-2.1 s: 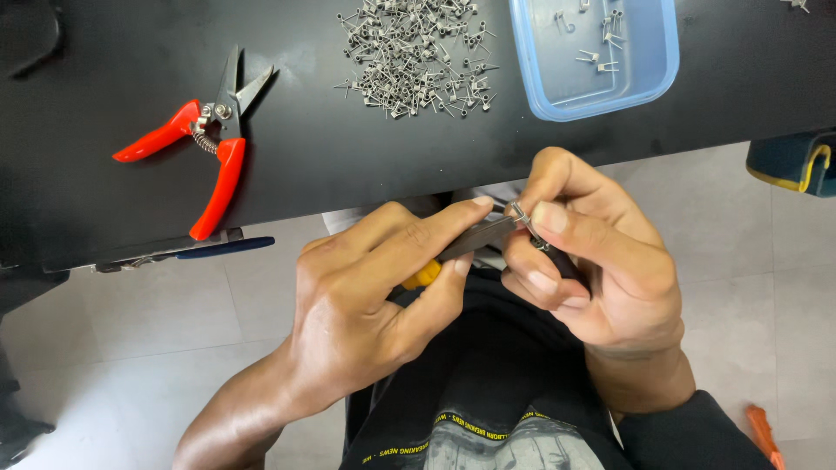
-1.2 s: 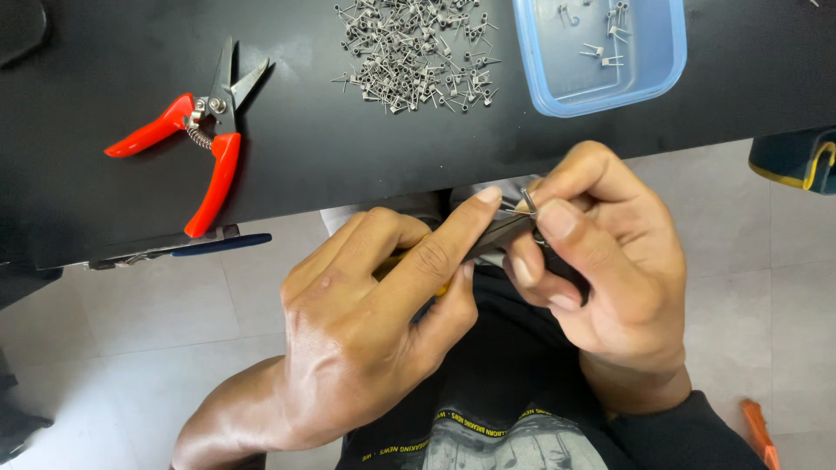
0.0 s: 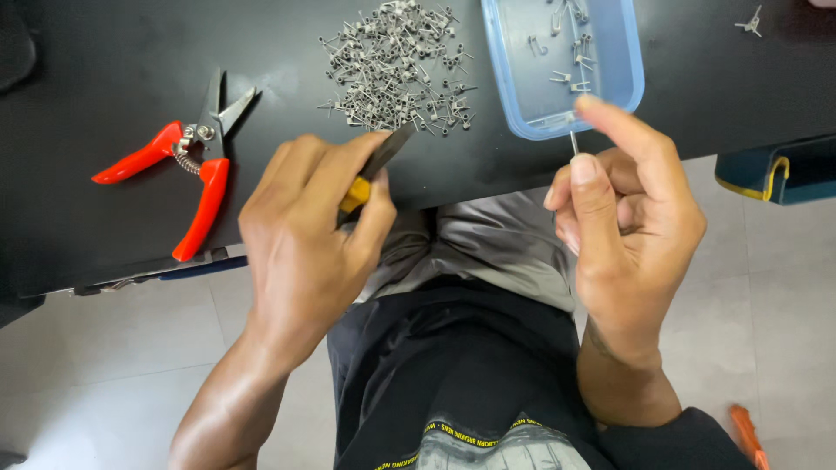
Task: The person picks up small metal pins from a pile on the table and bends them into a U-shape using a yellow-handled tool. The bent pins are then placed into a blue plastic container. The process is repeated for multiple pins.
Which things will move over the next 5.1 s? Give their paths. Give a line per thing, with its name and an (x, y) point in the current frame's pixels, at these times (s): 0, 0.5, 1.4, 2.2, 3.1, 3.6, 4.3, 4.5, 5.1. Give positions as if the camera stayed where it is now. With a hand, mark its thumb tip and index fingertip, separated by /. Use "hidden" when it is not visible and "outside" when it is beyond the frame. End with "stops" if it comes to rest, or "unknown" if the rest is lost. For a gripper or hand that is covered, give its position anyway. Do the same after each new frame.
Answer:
yellow-handled pliers: (361, 184) (338, 194) (315, 211) (362, 243) (401, 283) (400, 282) (409, 288) (409, 276) (400, 271)
black-handled thin metal rod tool: (577, 159) (503, 198) (436, 228) (492, 218) (500, 257) (503, 243) (517, 256) (513, 255) (515, 206)
small coiled metal pin: hidden hidden (371, 174) (442, 198) (485, 221) (492, 212) (503, 230) (497, 224) (509, 215)
left hand: (376, 171)/(385, 138) (331, 198)/(347, 164) (366, 181)/(362, 181) (401, 227)/(387, 175) (413, 262)/(430, 216) (409, 262)/(424, 219) (403, 260)/(441, 227) (406, 250)/(436, 213) (399, 245)/(422, 201)
right hand: (584, 155)/(582, 109) (507, 188)/(492, 163) (420, 198)/(385, 174) (452, 206)/(449, 192) (501, 224)/(501, 220) (517, 230)/(509, 214) (514, 220)/(506, 239) (510, 212)/(507, 222) (525, 205)/(535, 207)

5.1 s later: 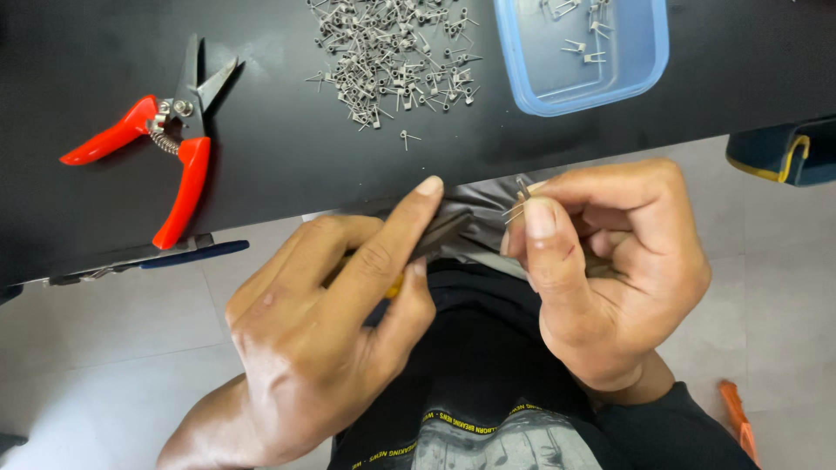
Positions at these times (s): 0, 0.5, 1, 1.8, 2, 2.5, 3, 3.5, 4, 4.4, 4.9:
yellow-handled pliers: (401, 268) (392, 163) (374, 180) (408, 241) (411, 248) (419, 272) (413, 266) (436, 265) (430, 265) (423, 266) (351, 148)
black-handled thin metal rod tool: (528, 197) (519, 173) (487, 211) (541, 224) (541, 226) (522, 242) (534, 228) (530, 246) (539, 242) (527, 197) (557, 147)
small coiled metal pin: (405, 136) (417, 143) (431, 151) (482, 183) (484, 186) (509, 206) (520, 187) (520, 210) (526, 206) (518, 210) hidden
left hand: (399, 238)/(425, 191) (382, 162)/(395, 148) (416, 159)/(414, 156) (418, 225)/(436, 168) (419, 233)/(439, 175) (426, 247)/(449, 202) (424, 245)/(445, 199) (448, 240)/(473, 195) (433, 237)/(461, 193) (418, 239)/(453, 193) (354, 159)/(361, 113)
right hand: (539, 196)/(549, 197) (526, 178)/(514, 131) (482, 191)/(474, 187) (489, 186)/(505, 170) (494, 195)/(507, 175) (529, 205)/(523, 198) (550, 208)/(527, 190) (536, 211)/(542, 210) (542, 195)/(534, 205) (541, 198)/(547, 204) (568, 148)/(566, 89)

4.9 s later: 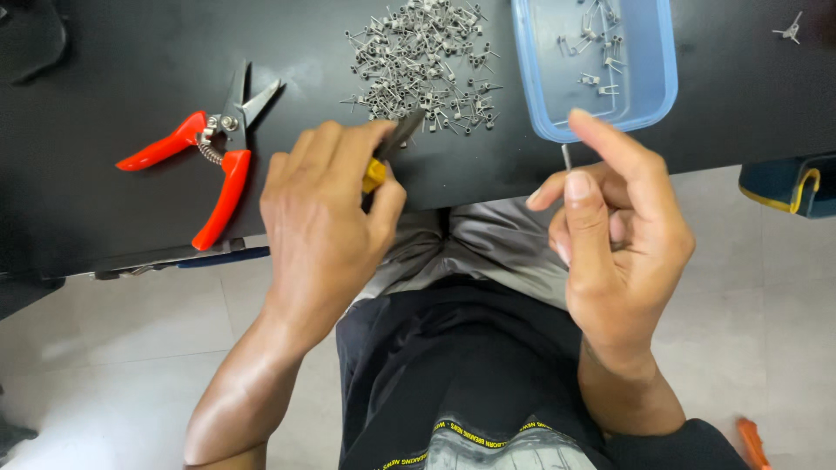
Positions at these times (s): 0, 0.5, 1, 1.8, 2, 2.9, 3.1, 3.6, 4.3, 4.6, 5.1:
yellow-handled pliers: (378, 167) (371, 165) (393, 258) (414, 248) (419, 258) (427, 270) (427, 276) (447, 274) (433, 268) (421, 290) (377, 163)
black-handled thin metal rod tool: (570, 174) (493, 189) (461, 235) (531, 233) (536, 237) (522, 220) (539, 239) (540, 261) (561, 250) (543, 218) (523, 183)
small coiled metal pin: hidden hidden (411, 191) (486, 195) (489, 200) (514, 207) (530, 207) (526, 226) (519, 214) (537, 225) hidden
left hand: (379, 177)/(389, 136) (386, 152)/(376, 148) (418, 214)/(407, 199) (424, 239)/(440, 184) (420, 244)/(437, 192) (449, 256)/(455, 202) (433, 257)/(457, 213) (457, 255)/(479, 216) (429, 242)/(461, 200) (422, 254)/(455, 217) (376, 154)/(375, 146)
right hand: (580, 176)/(579, 122) (498, 188)/(480, 161) (451, 206)/(410, 185) (490, 198)/(495, 181) (495, 208)/(502, 189) (529, 229)/(526, 207) (558, 215)/(544, 207) (543, 223)/(541, 225) (527, 221)/(553, 209) (553, 220)/(562, 224) (531, 185)/(514, 143)

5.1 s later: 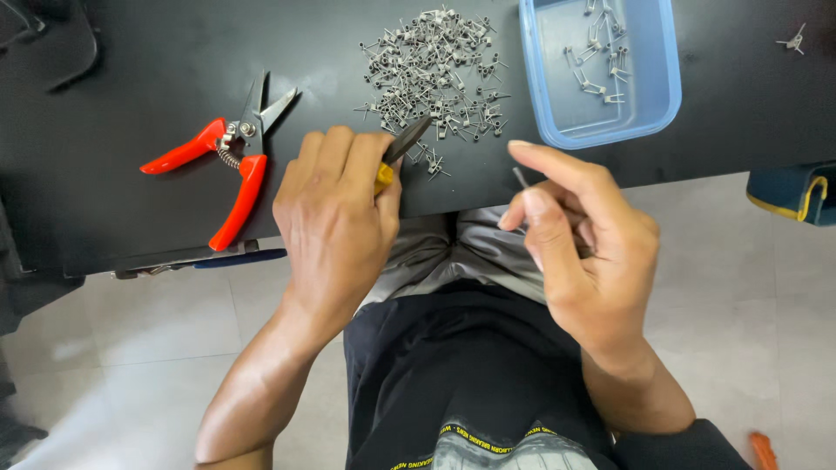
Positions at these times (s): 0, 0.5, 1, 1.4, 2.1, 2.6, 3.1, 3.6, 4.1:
yellow-handled pliers: (387, 170) (420, 245) (407, 238) (422, 253) (444, 277) (435, 273) (448, 271) (450, 269) (439, 286)
black-handled thin metal rod tool: (528, 191) (479, 239) (532, 221) (538, 236) (529, 225) (541, 262) (540, 257) (537, 257) (552, 259)
small coiled metal pin: hidden (433, 186) (488, 185) (490, 195) (522, 214) (524, 218) (531, 224) (529, 226) (539, 231)
left hand: (386, 161)/(385, 154) (449, 213)/(422, 192) (425, 226)/(438, 171) (428, 239)/(444, 189) (436, 254)/(460, 212) (449, 256)/(464, 209) (451, 247)/(483, 204) (441, 241)/(479, 205) (447, 263)/(475, 225)
right hand: (536, 193)/(519, 152) (469, 208)/(435, 176) (493, 186)/(498, 175) (494, 202)/(507, 185) (532, 215)/(544, 207) (539, 226)/(537, 220) (551, 228)/(548, 224) (545, 224)/(549, 225) (555, 223)/(547, 235)

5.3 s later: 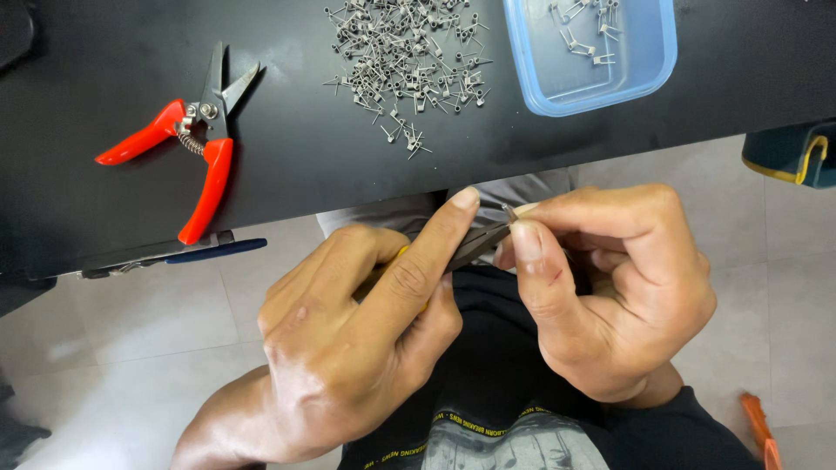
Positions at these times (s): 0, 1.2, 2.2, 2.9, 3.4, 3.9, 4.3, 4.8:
yellow-handled pliers: (435, 269) (354, 227) (408, 245) (412, 272) (424, 260) (428, 267) (426, 253) (415, 266)
black-handled thin metal rod tool: (515, 222) (469, 236) (539, 226) (534, 253) (516, 234) (539, 240) (508, 193) (535, 205)
small coiled metal pin: hidden (434, 202) (474, 177) (507, 218) (505, 204) (518, 212) (502, 198) (527, 213)
left hand: (415, 240)/(459, 202) (423, 211)/(423, 215) (415, 232)/(430, 174) (437, 249)/(454, 208) (433, 236)/(460, 195) (432, 247)/(462, 208) (424, 232)/(443, 187) (418, 234)/(438, 191)
right hand: (525, 225)/(541, 217) (454, 213)/(441, 194) (487, 184)/(492, 171) (531, 215)/(520, 221) (528, 206)/(523, 199) (532, 196)/(523, 218) (518, 191)/(530, 190) (548, 203)/(553, 209)

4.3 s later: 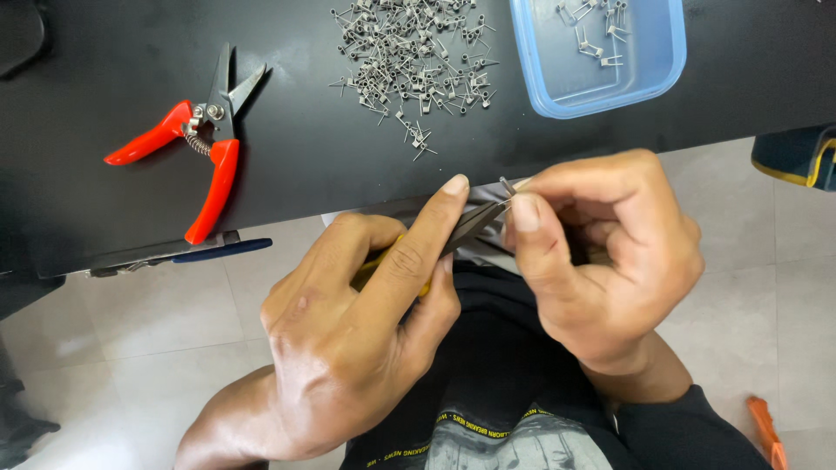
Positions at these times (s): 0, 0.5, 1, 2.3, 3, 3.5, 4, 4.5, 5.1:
yellow-handled pliers: (431, 256) (420, 269) (453, 265) (374, 167) (389, 147) (330, 146) (345, 204) (358, 221) (411, 244)
black-handled thin metal rod tool: (515, 196) (542, 209) (547, 225) (627, 160) (493, 183) (459, 181) (491, 212) (500, 222) (546, 210)
small coiled metal pin: (508, 201) (534, 217) (539, 211) hidden hidden hidden hidden hidden hidden
small coiled metal pin: hidden hidden hidden hidden hidden hidden (419, 194) (429, 206) (490, 181)
left hand: (430, 234)/(449, 190) (424, 237)/(444, 194) (449, 239)/(482, 198) (389, 152)/(388, 127) (389, 148)/(396, 122) (357, 119)/(352, 118) (407, 190)/(402, 189) (413, 204)/(410, 192) (428, 233)/(441, 172)
right hand: (524, 195)/(536, 193) (554, 207)/(559, 213) (556, 232)/(560, 210) (632, 159)/(643, 81) (496, 184)/(469, 145) (457, 185)/(432, 155) (438, 203)/(442, 196) (448, 216)/(467, 194) (499, 185)/(507, 166)

